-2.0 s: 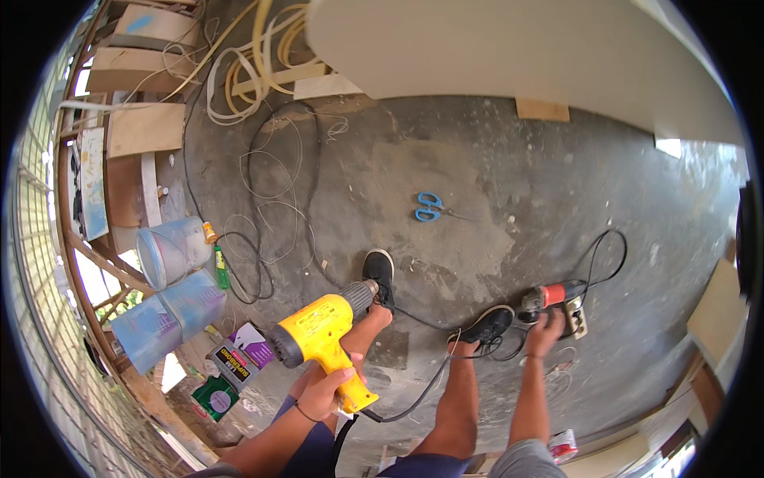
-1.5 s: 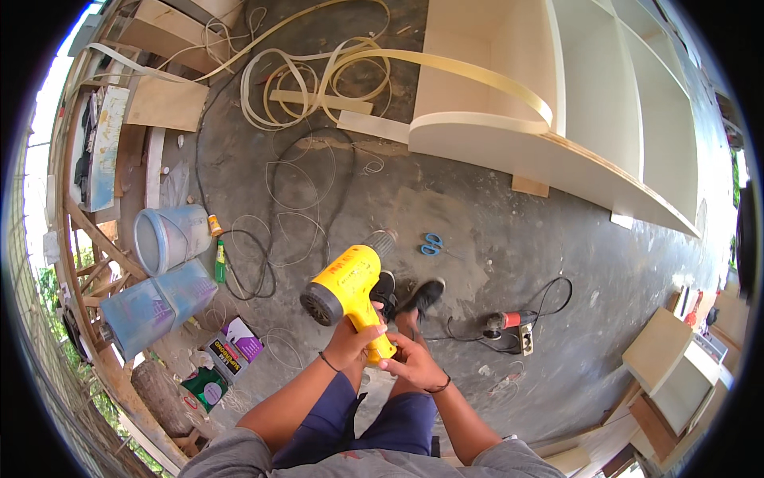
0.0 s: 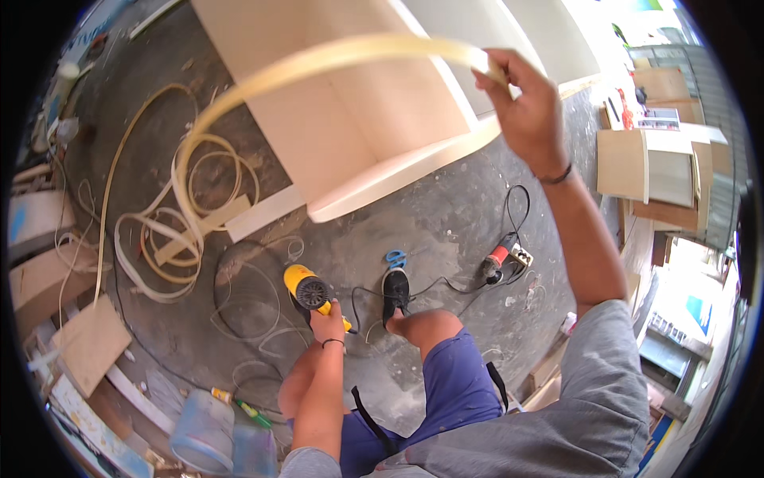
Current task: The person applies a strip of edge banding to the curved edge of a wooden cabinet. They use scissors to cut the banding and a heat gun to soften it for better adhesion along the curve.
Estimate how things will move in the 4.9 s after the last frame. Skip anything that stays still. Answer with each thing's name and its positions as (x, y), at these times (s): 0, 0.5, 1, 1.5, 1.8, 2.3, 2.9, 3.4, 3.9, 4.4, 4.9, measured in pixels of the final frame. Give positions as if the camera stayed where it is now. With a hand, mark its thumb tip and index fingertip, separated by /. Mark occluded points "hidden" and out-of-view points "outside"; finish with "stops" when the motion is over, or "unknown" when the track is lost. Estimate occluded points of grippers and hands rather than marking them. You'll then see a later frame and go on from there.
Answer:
yellow heat gun: (304, 287) (310, 244) (356, 219) stops
long cream edge banding strip: (304, 62) (325, 9) (368, 53) (359, 49) (279, 9) outside outside (444, 17) (450, 38) (448, 22) (447, 19)
left hand: (334, 301)/(322, 303) (340, 257)/(326, 263) (415, 238)/(396, 223) (436, 151)/(425, 132) (434, 149)/(427, 129) (438, 149)/(421, 127) (440, 150)/(423, 131) (438, 151)/(422, 134) (439, 151)/(424, 135) (469, 124)/(458, 117) (469, 124)/(457, 122)
right hand: (472, 74)/(478, 63) (548, 70)/(526, 66) (536, 76)/(516, 71) (583, 90)/(549, 81) (594, 98)/(573, 89) (595, 60)/(574, 60) (575, 65)/(559, 69) (562, 64)/(547, 69) (560, 69)/(548, 68) stops

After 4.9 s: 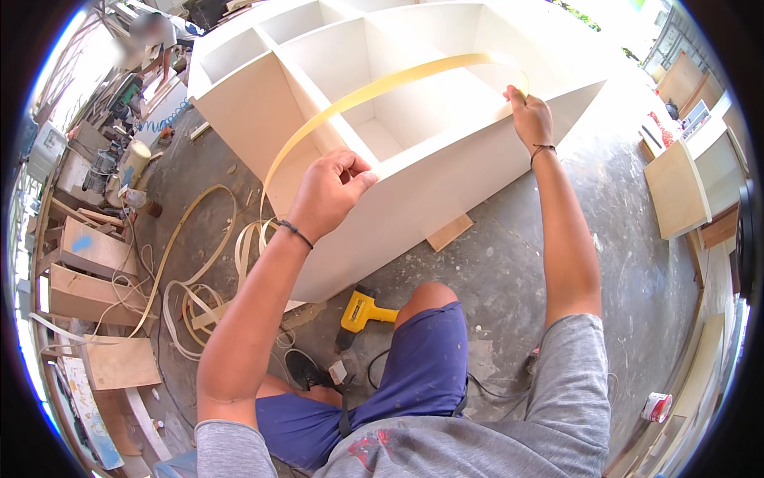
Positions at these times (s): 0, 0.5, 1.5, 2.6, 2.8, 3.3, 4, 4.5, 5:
long cream edge banding strip: (376, 88) (389, 93) (374, 106) (379, 105) (386, 105) (371, 85) (317, 112) (345, 149) (384, 124)
left hand: (372, 176)/(364, 178) (399, 161)/(388, 166) (448, 138)/(425, 147) (394, 192)/(387, 162) (334, 217)/(321, 197) (331, 219)/(321, 204) (299, 218)/(304, 215) (284, 244)/(290, 248) (339, 200)/(331, 208)
right hand: (510, 86)/(507, 96) (505, 88)/(514, 110) (499, 90)/(526, 85) (512, 99)/(540, 94) (535, 79)/(548, 76) (503, 22)/(502, 15) (493, 65)/(486, 29) (431, 119)/(403, 76) (414, 154)/(419, 133)

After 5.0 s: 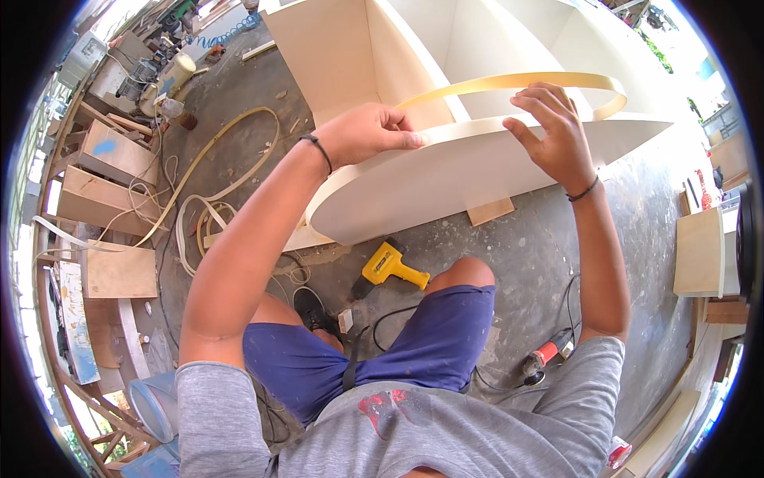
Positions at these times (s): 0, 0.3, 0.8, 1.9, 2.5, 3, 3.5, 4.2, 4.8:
yellow heat gun: (382, 264) (382, 264) (382, 264) (382, 266) (419, 272) (459, 315) (358, 365) (373, 335) (314, 333)
long cream edge banding strip: (489, 84) (487, 84) (487, 83) (418, 100) (377, 171) (330, 93) (389, 159) (410, 150) (367, 154)
left hand: (424, 141)/(409, 148) (451, 138)/(419, 141) (453, 136)/(429, 129) (360, 153)/(371, 170) (326, 232)/(323, 218) (326, 122)/(317, 104) (331, 189)/(335, 164) (332, 202)/(343, 184) (329, 196)/(326, 185)
right hand: (510, 122)/(518, 104) (491, 117)/(498, 119) (480, 110)/(500, 121) (416, 279)/(415, 270) (444, 300)/(448, 287) (435, 369)/(459, 348) (311, 374)/(332, 360) (338, 365)/(349, 353) (286, 344)/(301, 333)

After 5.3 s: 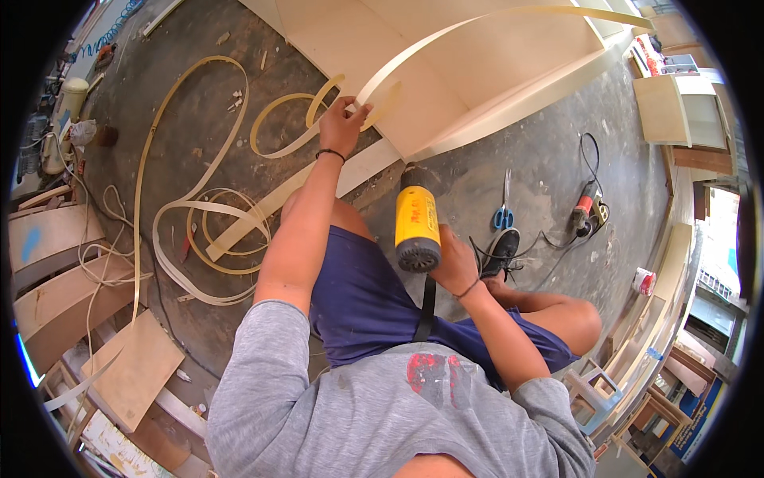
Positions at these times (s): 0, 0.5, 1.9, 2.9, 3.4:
yellow heat gun: (417, 221) (398, 213) (403, 216) (436, 237) (464, 245)
long cream edge banding strip: (396, 62) (389, 61) (407, 56) (414, 54) (421, 51)
left hand: (368, 106)/(354, 105) (361, 107)/(350, 106) (374, 116)/(361, 112) (382, 112)/(370, 109) (383, 112)/(372, 109)
right hand: (427, 254)/(436, 234) (416, 239)/(421, 225) (424, 242)/(426, 229) (443, 265)/(453, 245) (461, 279)/(474, 253)

